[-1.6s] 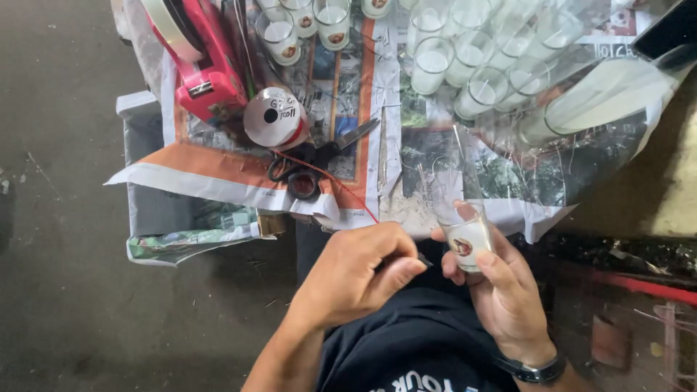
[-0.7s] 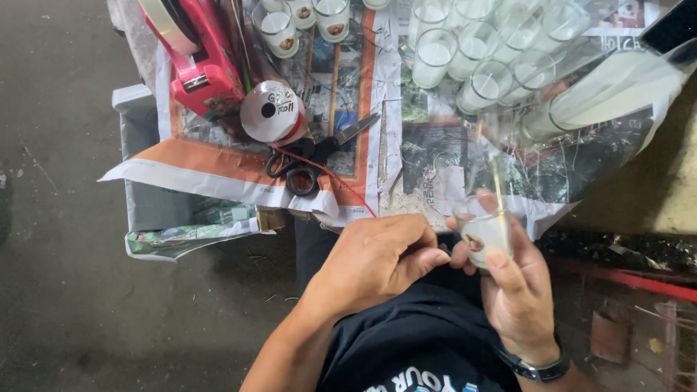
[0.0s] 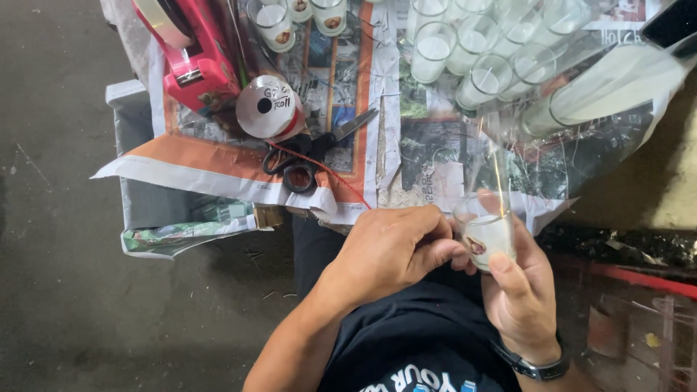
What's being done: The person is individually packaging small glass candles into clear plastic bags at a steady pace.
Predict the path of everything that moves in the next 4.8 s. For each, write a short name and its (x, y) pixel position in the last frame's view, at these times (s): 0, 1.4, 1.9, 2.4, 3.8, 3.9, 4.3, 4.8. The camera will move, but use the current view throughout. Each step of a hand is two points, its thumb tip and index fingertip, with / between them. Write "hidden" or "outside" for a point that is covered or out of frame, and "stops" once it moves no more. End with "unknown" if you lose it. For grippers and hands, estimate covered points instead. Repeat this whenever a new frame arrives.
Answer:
glass candle in clear wrap: (487, 233) (494, 234) (496, 244) (450, 146) (441, 92) stops
clear plastic bag: hidden hidden hidden hidden hidden hidden (690, 67) (462, 340)
left hand: (459, 247)/(437, 241) (483, 251)/(463, 252) (501, 288)/(456, 258) (464, 168)/(433, 133) (522, 157)/(523, 143) (636, 124)/(614, 104) (694, 24)/outside (393, 215)/(386, 204)
right hand: (496, 253)/(486, 199) (495, 274)/(491, 200) (524, 268)/(494, 227) (522, 231)/(479, 185) (634, 113)/outside (643, 100)/outside (652, 80)/(646, 67) (411, 201)/(434, 142)

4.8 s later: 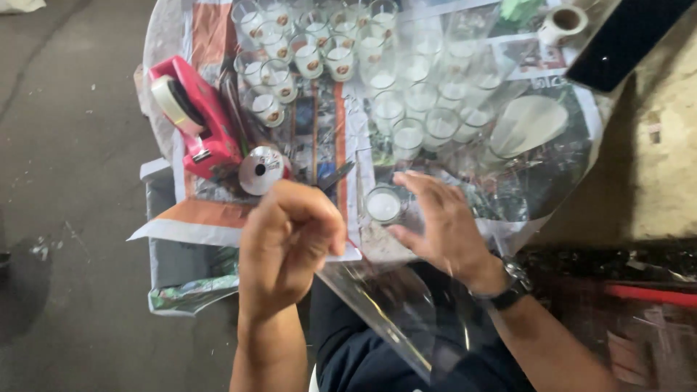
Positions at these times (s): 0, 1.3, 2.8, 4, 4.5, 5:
small glass candle with sticker: (384, 205) (408, 289) (401, 300) (399, 306) (399, 299) (409, 289)
clear plastic bag: (387, 310) (364, 280) (350, 287) (393, 326) (393, 304) (392, 261)
left hand: (328, 224)/(329, 220) (374, 232)/(372, 231) (185, 143)/(193, 149) (407, 294)/(407, 292) (405, 292)/(402, 280) (410, 321)/(404, 287)
right hand: (388, 228)/(398, 177) (416, 306)/(399, 249) (413, 320)/(391, 266) (406, 317)/(391, 293) (404, 313)/(383, 272) (411, 311)/(408, 257)

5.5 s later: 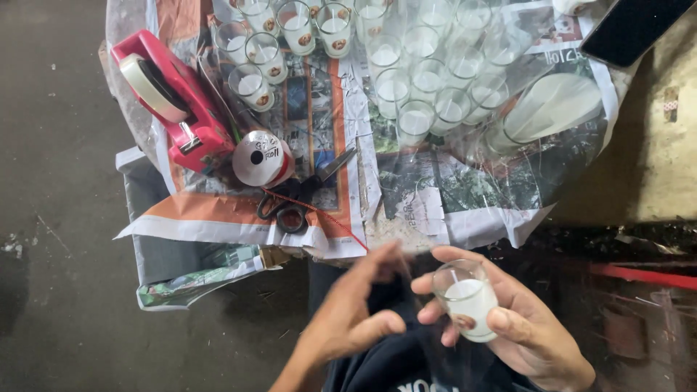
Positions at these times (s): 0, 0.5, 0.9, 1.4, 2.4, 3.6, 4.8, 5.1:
small glass candle with sticker: (467, 301) (484, 277) (481, 282) (473, 270) (443, 270) (445, 253) (453, 250) (456, 244)
clear plastic bag: (436, 305) (438, 241) (463, 229) (462, 216) (459, 216) (444, 202) (447, 208) (453, 196)
left hand: (399, 327)/(397, 242) (380, 241)/(381, 242) (381, 218)/(369, 188) (394, 190)/(361, 164) (431, 199)/(404, 171) (429, 260)/(410, 264) (189, 162)/(188, 169) (255, 205)/(269, 215)
right hand: (493, 317)/(437, 252) (522, 285)/(463, 233) (525, 281)/(468, 232) (513, 253)/(451, 230) (477, 269)/(437, 239) (466, 257)/(446, 225) (471, 258)/(435, 225) (467, 257)/(439, 228)

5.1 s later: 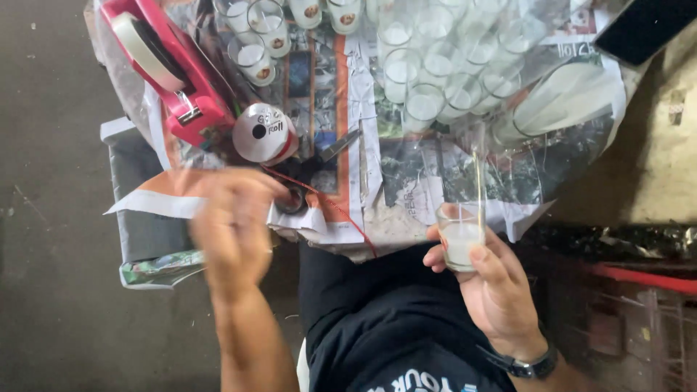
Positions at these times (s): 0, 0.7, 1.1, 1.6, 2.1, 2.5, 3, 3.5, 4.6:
small glass candle with sticker: (462, 236) (477, 237) (469, 246) (351, 83) (364, 81) stops
small glass candle with sticker: hidden hidden hidden hidden hidden (296, 36) hidden hidden (384, 193)
clear plastic bag: (463, 187) (478, 185) (448, 201) (346, 60) (364, 64) stops
clear plastic bag: hidden hidden hidden hidden hidden hidden hidden (584, 96) (386, 198)
left hand: (259, 185)/(272, 197) (459, 251)/(432, 248) (469, 288)/(440, 220) (375, 96)/(344, 70) (317, 29)/outside (296, 57)/(277, 68) (486, 180)/(474, 178) (568, 91)/(564, 86) (356, 138)/(364, 99)
right hand: (473, 251)/(444, 219) (475, 257)/(473, 218) (491, 277)/(477, 217) (499, 253)/(489, 192) (524, 269)/(512, 210) (545, 262)/(536, 214) (587, 152)/(641, 84) (585, 96)/(594, 63) (391, 226)/(406, 167)

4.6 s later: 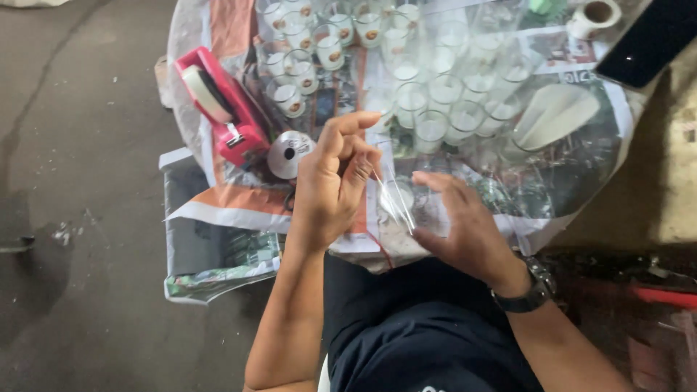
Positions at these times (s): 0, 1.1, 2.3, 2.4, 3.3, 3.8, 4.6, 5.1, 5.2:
small glass candle with sticker: (395, 200) (395, 200) (432, 244) (432, 247) (430, 254) (431, 258) (424, 269) (429, 270) (430, 272)
clear plastic bag: (394, 196) (388, 202) (405, 242) (402, 246) (408, 257) (410, 261) (367, 265) (371, 258) (381, 255)
left hand: (369, 147)/(375, 117) (345, 191)/(358, 194) (411, 235)/(401, 211) (415, 232)/(402, 220) (422, 258)/(410, 247) (424, 260)/(410, 248) (372, 211)/(361, 215) (350, 209)/(349, 196) (368, 225)/(367, 205)
right hand: (405, 231)/(418, 179) (415, 211)/(417, 168) (433, 251)/(429, 201) (432, 253)/(428, 202) (448, 274)/(426, 218) (439, 279)/(431, 219) (440, 286)/(420, 232) (446, 285)/(417, 236) (447, 286)/(418, 237)

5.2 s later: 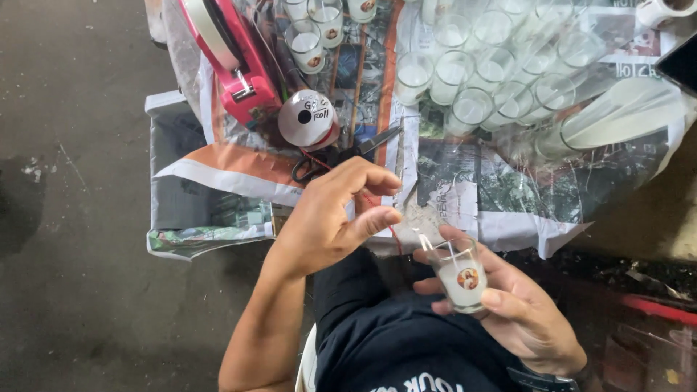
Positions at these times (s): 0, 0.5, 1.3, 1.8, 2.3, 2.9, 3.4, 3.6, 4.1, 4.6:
small glass candle with sticker: (462, 277) (489, 269) outside (690, 188) (677, 170) (678, 166) (665, 167) (671, 177) (587, 240) (509, 242)
clear plastic bag: (408, 250) (423, 298) (536, 303) hidden hidden hidden hidden hidden hidden hidden
clear plastic bag: hidden hidden hidden hidden (667, 109) (666, 115) (695, 96) outside (561, 186) (445, 237)
left hand: (399, 216)/(396, 190) (422, 249)/(413, 250) (530, 232)/(523, 221) (654, 98)/(641, 83) (645, 92)/(632, 83) (678, 84)/(673, 84) outside outside (570, 116)/(547, 119) (490, 180)/(463, 180)
right hand: (482, 296)/(443, 230) (514, 290)/(468, 224) outside (665, 200)/outside (635, 177)/(687, 79) (629, 166)/(672, 88) (611, 169)/(657, 93) (624, 184)/(662, 108) (636, 233)/(578, 183) (549, 232)/(501, 193)

